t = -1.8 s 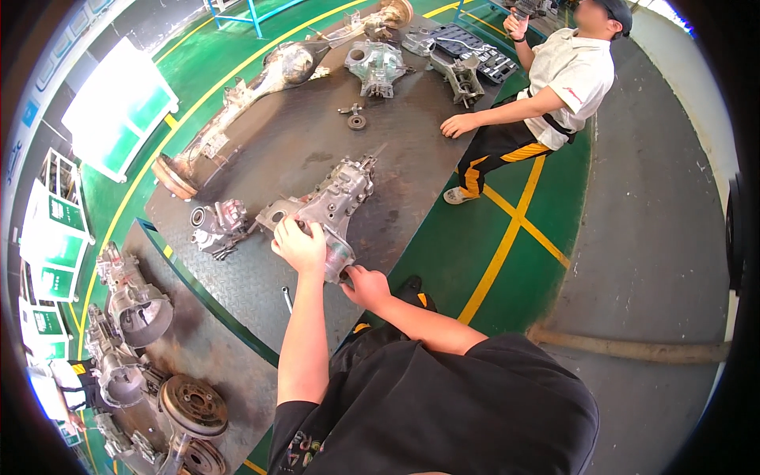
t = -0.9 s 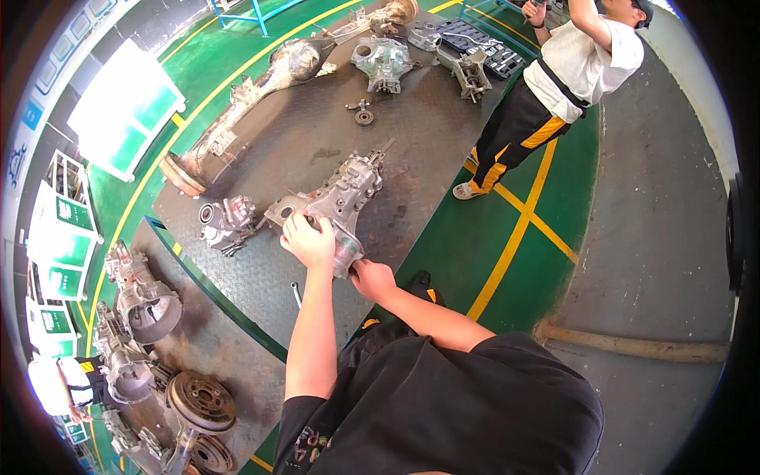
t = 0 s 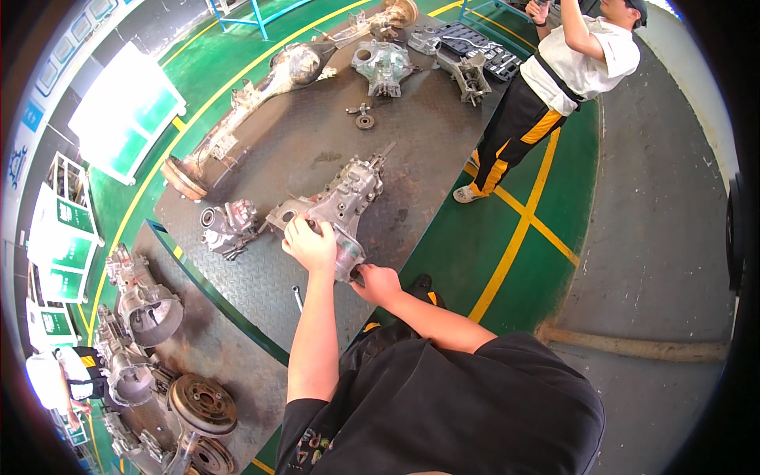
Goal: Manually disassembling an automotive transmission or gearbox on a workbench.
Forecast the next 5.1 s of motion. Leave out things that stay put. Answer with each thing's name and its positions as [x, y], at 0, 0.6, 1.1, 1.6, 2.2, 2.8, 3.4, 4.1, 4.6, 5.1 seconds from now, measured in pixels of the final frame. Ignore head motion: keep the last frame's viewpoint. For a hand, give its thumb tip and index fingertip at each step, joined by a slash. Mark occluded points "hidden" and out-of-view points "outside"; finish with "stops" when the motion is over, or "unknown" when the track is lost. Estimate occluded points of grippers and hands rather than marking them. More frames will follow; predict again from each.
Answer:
grey metal gearbox with protruding shaft: [340, 203] [339, 204] [340, 204] [339, 206] [323, 210] [341, 199] [335, 200] [337, 200] [338, 201] [342, 207]
left hand: [319, 222]/[305, 216] [319, 222]/[304, 216] [319, 222]/[304, 216] [321, 221]/[305, 216] [386, 183]/[364, 154] [348, 217]/[334, 207] [341, 212]/[333, 211] [340, 213]/[334, 214] [334, 213]/[329, 217] [322, 221]/[316, 217]
right hand: [358, 281]/[360, 272] [357, 281]/[358, 272] [355, 281]/[358, 272] [355, 280]/[359, 272] [356, 279]/[362, 275] [356, 280]/[360, 272] [360, 278]/[359, 279] [360, 271]/[361, 272] [356, 275]/[355, 280] [349, 276]/[349, 282]

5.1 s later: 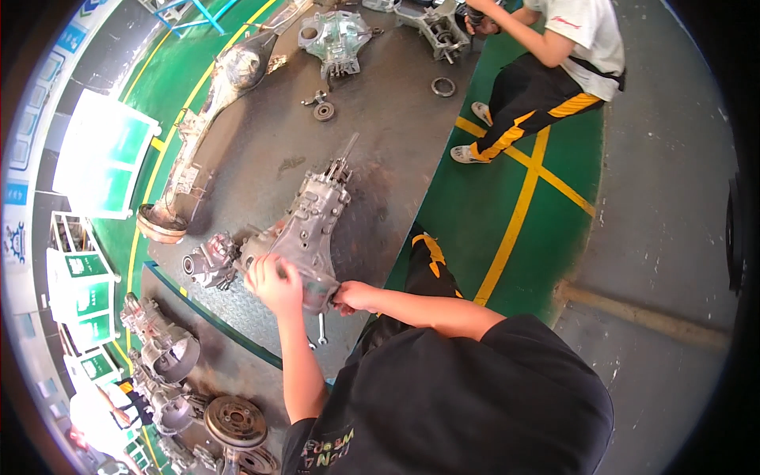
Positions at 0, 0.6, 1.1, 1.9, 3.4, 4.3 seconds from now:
grey metal gearbox with protruding shaft: [306, 230] [296, 249] [300, 262] [301, 258] [299, 249] [297, 251]
left hand: [283, 260]/[276, 257] [339, 312]/[330, 317] [346, 316]/[334, 324] [337, 318]/[340, 321] [327, 321]/[329, 323] [331, 322]/[333, 322]
right hand: [333, 295]/[334, 300] [357, 148]/[353, 140] [345, 142]/[334, 130] [413, 176]/[409, 171] [365, 178]/[337, 162] [367, 180]/[337, 163]

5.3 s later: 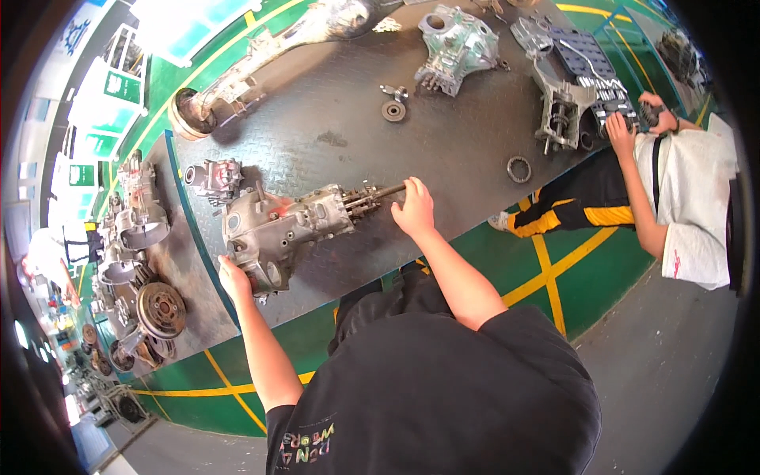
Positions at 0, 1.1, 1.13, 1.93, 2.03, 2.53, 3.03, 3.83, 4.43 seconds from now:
left hand: [220, 255]/[227, 255] [219, 259]/[224, 256] [219, 259]/[224, 256] [224, 257]/[239, 262] [227, 254]/[240, 260] [242, 248]/[250, 249] [263, 241]/[252, 233] [262, 236]/[253, 238] [262, 241]/[253, 244]
right hand: [395, 204]/[404, 184] [369, 228]/[376, 206] [370, 226]/[376, 206] [385, 216]/[385, 211] [391, 210]/[393, 207] [349, 220]/[362, 211] [350, 200]/[369, 198] [355, 195]/[372, 195] [352, 194]/[370, 194]

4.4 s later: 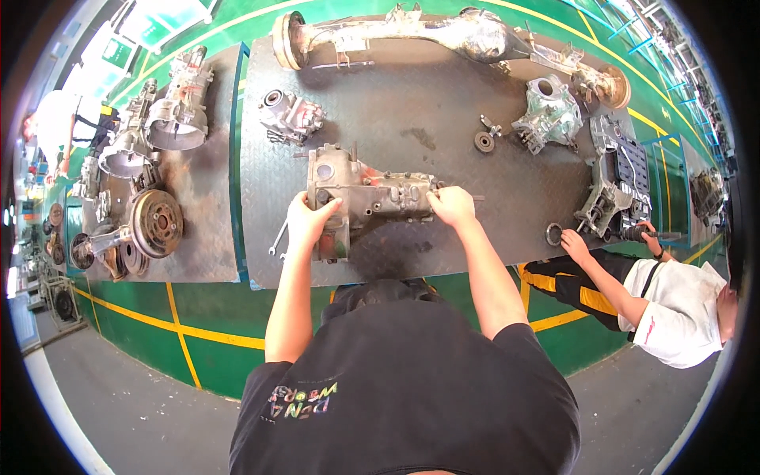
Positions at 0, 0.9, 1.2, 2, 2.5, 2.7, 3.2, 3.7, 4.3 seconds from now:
right hand: [430, 193]/[440, 200] [428, 203]/[444, 208] [428, 190]/[441, 197] [433, 193]/[444, 201] [431, 198]/[442, 207] [434, 205]/[443, 213] [438, 184]/[448, 192] [444, 191]/[453, 189] [444, 217]/[450, 218]

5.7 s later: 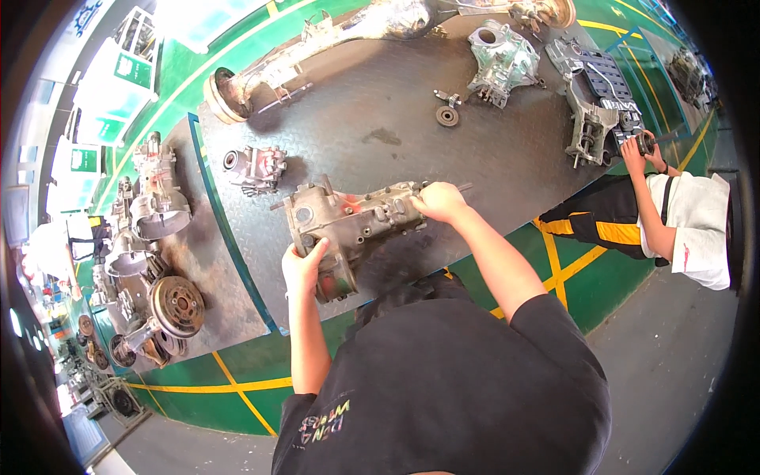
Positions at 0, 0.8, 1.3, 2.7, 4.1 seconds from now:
left hand: [324, 240]/[317, 240] [286, 248]/[283, 250] [282, 253]/[275, 253] [275, 263]/[267, 261] [267, 247]/[260, 252]
right hand: [414, 200]/[429, 205] [433, 222]/[436, 212] [422, 208]/[429, 223] [420, 233]/[417, 240] [414, 222]/[413, 235]

